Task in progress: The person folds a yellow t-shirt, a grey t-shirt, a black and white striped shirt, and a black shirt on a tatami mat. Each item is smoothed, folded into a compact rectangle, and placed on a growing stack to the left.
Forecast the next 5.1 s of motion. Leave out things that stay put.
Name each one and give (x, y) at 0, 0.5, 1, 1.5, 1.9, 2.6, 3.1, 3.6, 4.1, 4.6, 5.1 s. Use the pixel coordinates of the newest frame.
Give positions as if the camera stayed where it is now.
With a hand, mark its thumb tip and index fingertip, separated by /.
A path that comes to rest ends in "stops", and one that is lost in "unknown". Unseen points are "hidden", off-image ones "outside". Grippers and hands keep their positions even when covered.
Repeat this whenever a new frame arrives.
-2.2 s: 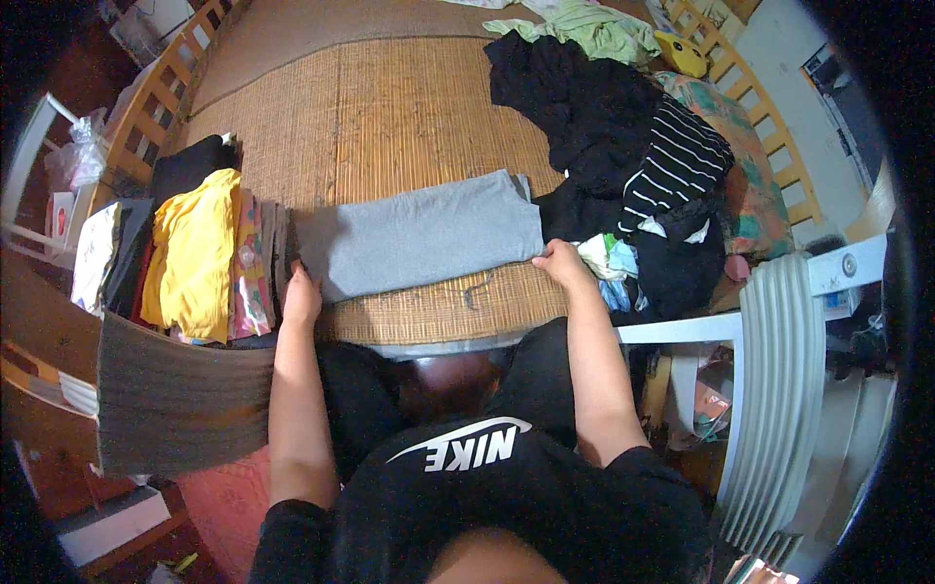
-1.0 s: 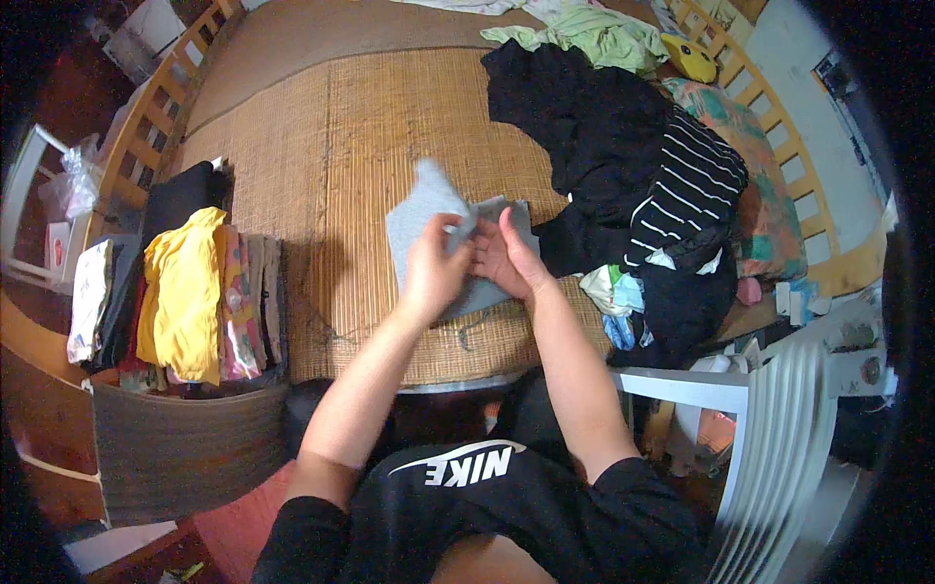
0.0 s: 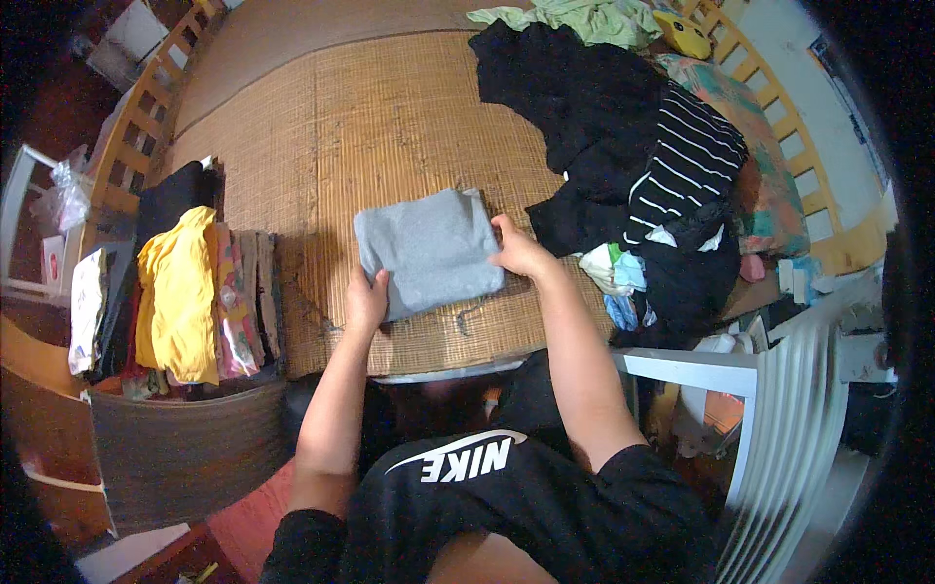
grey t-shirt: (428, 253) (422, 254) (416, 259) (398, 219) (406, 247) (404, 251) (408, 243) (416, 235) (205, 155) (81, 317) (76, 308)
left hand: (385, 274)/(366, 271) (397, 283)/(370, 250) (388, 240)/(368, 220) (346, 217)/(341, 186) (369, 296)/(378, 279) (384, 262)/(345, 248) (330, 270)/(358, 266) (375, 264)/(408, 245) (210, 151)/(214, 153) (75, 301)/(80, 310) (221, 174)/(207, 168)
right hand: (483, 257)/(496, 223) (473, 220)/(486, 206) (438, 217)/(451, 187) (436, 186)/(429, 172) (480, 268)/(473, 269) (436, 251)/(473, 218) (438, 228)/(433, 221) (463, 225)/(443, 211) (453, 216)/(462, 199) (460, 227)/(470, 203) (455, 229)/(460, 208)

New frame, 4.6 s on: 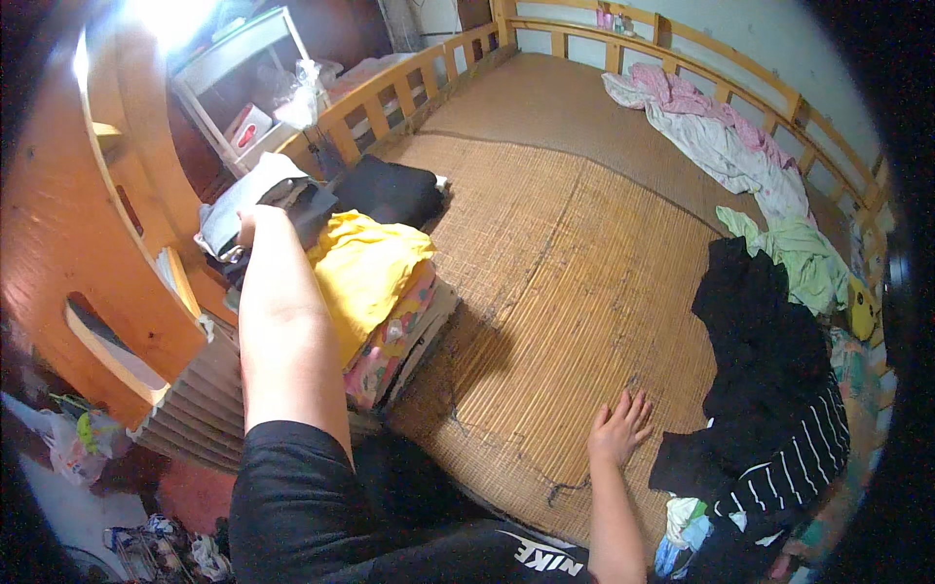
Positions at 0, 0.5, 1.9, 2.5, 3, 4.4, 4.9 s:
black and white striped shirt: (796, 460) (796, 460) (611, 396) (596, 394) (586, 417) (549, 436) (553, 428)
left hand: (253, 179)/(251, 188) (490, 239)/(475, 214) (565, 374)/(591, 405) (577, 407)/(586, 385) (557, 411)/(576, 399) (566, 402)/(571, 399) (515, 318)/(511, 313)
right hand: (610, 408)/(631, 394) (605, 406)/(621, 393) (544, 434)/(545, 446) (551, 481)/(552, 472) (611, 414)/(602, 383) (543, 516)/(544, 503) (613, 500)/(622, 498)

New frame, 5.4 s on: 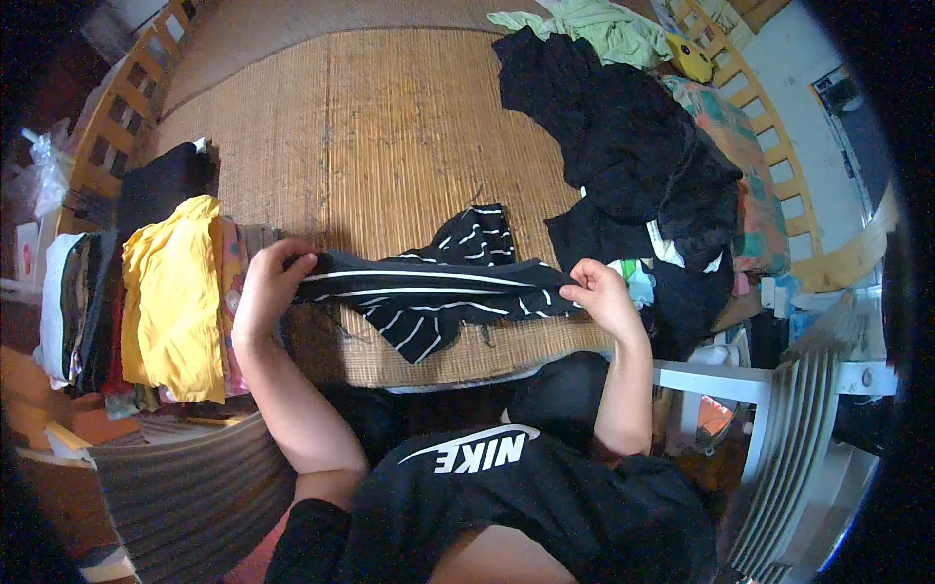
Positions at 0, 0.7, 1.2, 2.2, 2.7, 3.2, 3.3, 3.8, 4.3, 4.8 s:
black and white striped shirt: (438, 286) (426, 23) (417, 37) (434, 199) stops
left hand: (312, 261)/(310, 252) outside (278, 96)/(279, 95) (361, 325)/(343, 320) (326, 297)/(323, 286) (343, 311)/(354, 293) (341, 311)/(352, 293) (356, 319)/(363, 306) (362, 311)/(364, 296) (509, 263)/(497, 235)
right hand: (565, 294)/(572, 290) outside (574, 82)/(573, 85) (549, 309)/(554, 306) (346, 233)/(358, 227) (339, 232)/(352, 214) (341, 252)/(349, 222) (371, 250)/(376, 226) (459, 221)/(465, 213) (530, 204)/(535, 195)

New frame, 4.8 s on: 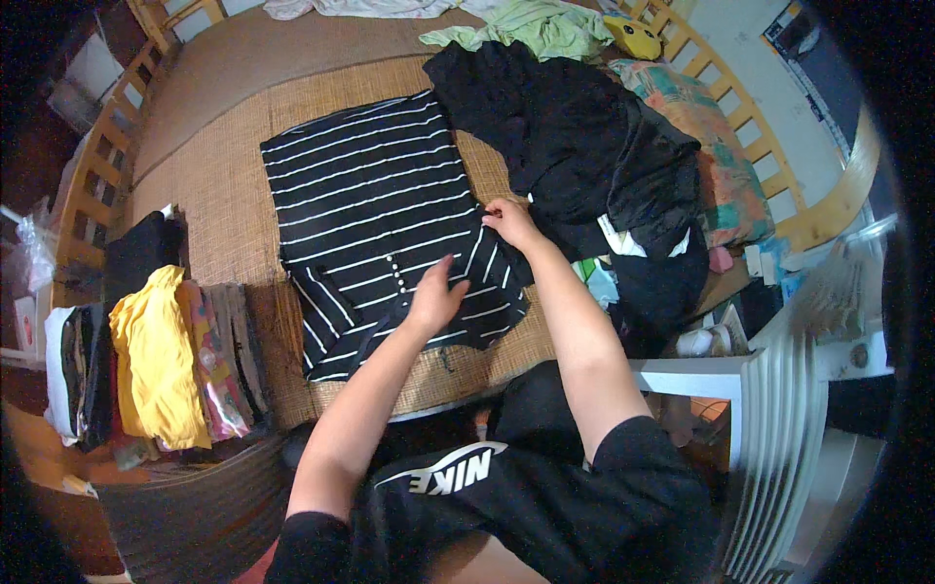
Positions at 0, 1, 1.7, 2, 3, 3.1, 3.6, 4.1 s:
black and white striped shirt: (383, 231) (387, 232) (386, 237) (381, 236) (376, 220) (373, 219) stops
left hand: (462, 285)/(448, 259) (463, 257)/(461, 239) (332, 374)/(330, 335) (331, 353)/(328, 337) (282, 262)/(283, 255) (283, 255)/(283, 248) (293, 245)/(284, 229) (332, 305)/(307, 270)
right hand: (481, 221)/(486, 211) (474, 217)/(481, 204) (497, 345)/(496, 290) (502, 308)/(496, 292) (480, 209)/(476, 213) (475, 199)/(471, 203) (457, 192)/(459, 193) (460, 230)/(469, 203)

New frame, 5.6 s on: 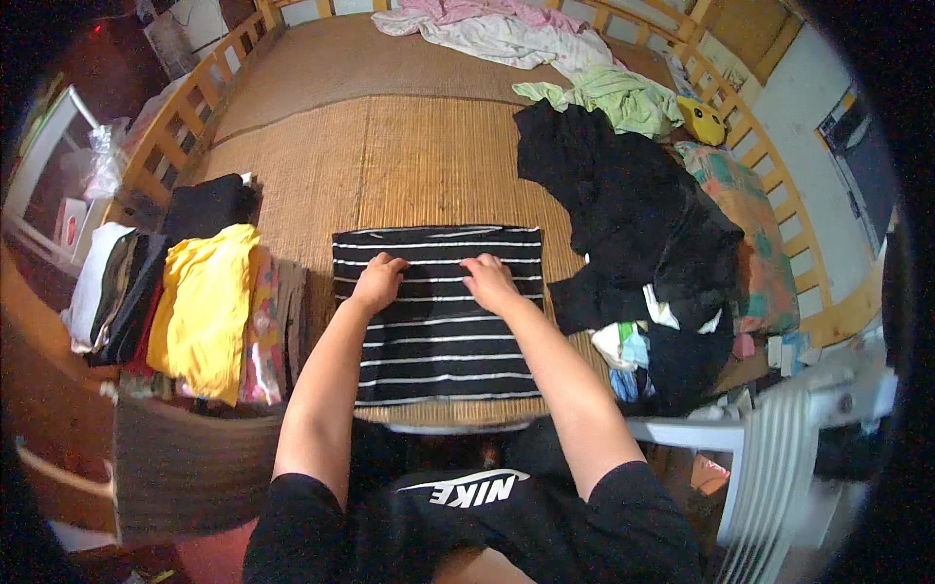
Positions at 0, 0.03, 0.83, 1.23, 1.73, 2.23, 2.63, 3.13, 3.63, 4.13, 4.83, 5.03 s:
black and white striped shirt: (438, 314) (437, 315) (436, 311) (438, 311) (436, 319) (435, 297) (427, 294) (434, 293) (442, 292) (466, 293) (453, 314) (450, 316)
left hand: (398, 276)/(403, 266) (400, 272)/(406, 259) (365, 390)/(355, 344) (356, 375)/(362, 356) (332, 358)/(332, 347) (343, 267)/(337, 265) (342, 292)/(317, 280) (342, 299)/(327, 296) (393, 290)/(379, 264) (497, 333)/(493, 308) (427, 339)/(400, 307) (431, 350)/(411, 308)
right hand: (469, 283)/(465, 266) (460, 278)/(458, 259) (511, 356)/(526, 321) (530, 372)/(526, 365) (552, 356)/(553, 346) (521, 246)/(518, 252) (506, 270)/(518, 253) (470, 324)/(473, 294) (434, 301)/(428, 293) (497, 265)/(495, 257) (499, 307)/(508, 304) (490, 309)/(506, 283)

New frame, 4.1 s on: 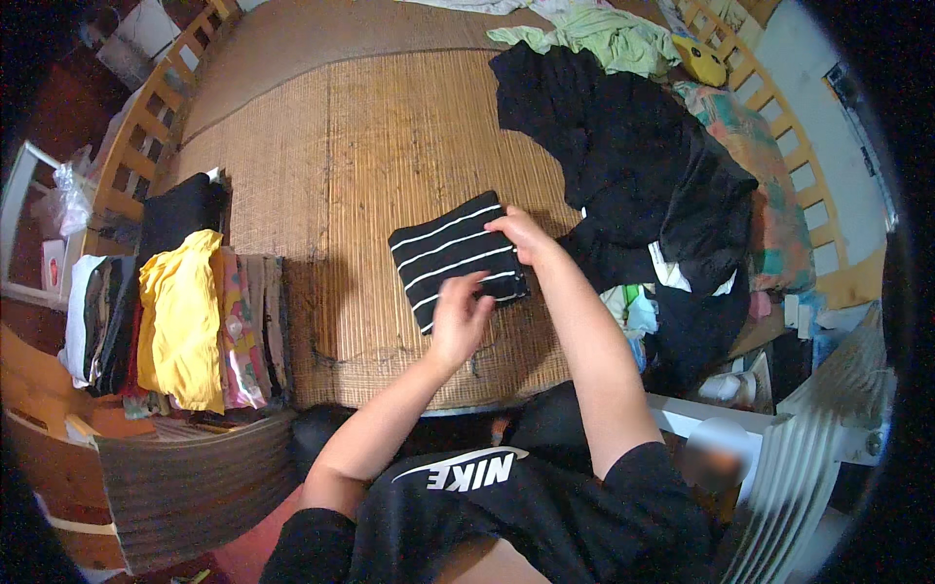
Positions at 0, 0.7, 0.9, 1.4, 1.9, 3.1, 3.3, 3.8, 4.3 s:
black and white striped shirt: (454, 258) (440, 288) (433, 295) (438, 294) (400, 221) (419, 306) (423, 301) (416, 308) (101, 158)
left hand: (488, 303)/(482, 276) (414, 314)/(382, 283) (420, 326)/(392, 283) (396, 259)/(373, 250) (360, 238)/(365, 201) (403, 336)/(373, 309) (400, 308)/(384, 304) (378, 301)/(396, 294) (94, 171)/(103, 171)
right hand: (485, 225)/(482, 216) (492, 270)/(501, 267) (481, 275)/(495, 245) (461, 238)/(492, 220) (482, 217)/(476, 190) (463, 310)/(490, 279) (455, 286)/(458, 277) (444, 291)/(440, 269) (482, 247)/(496, 227)

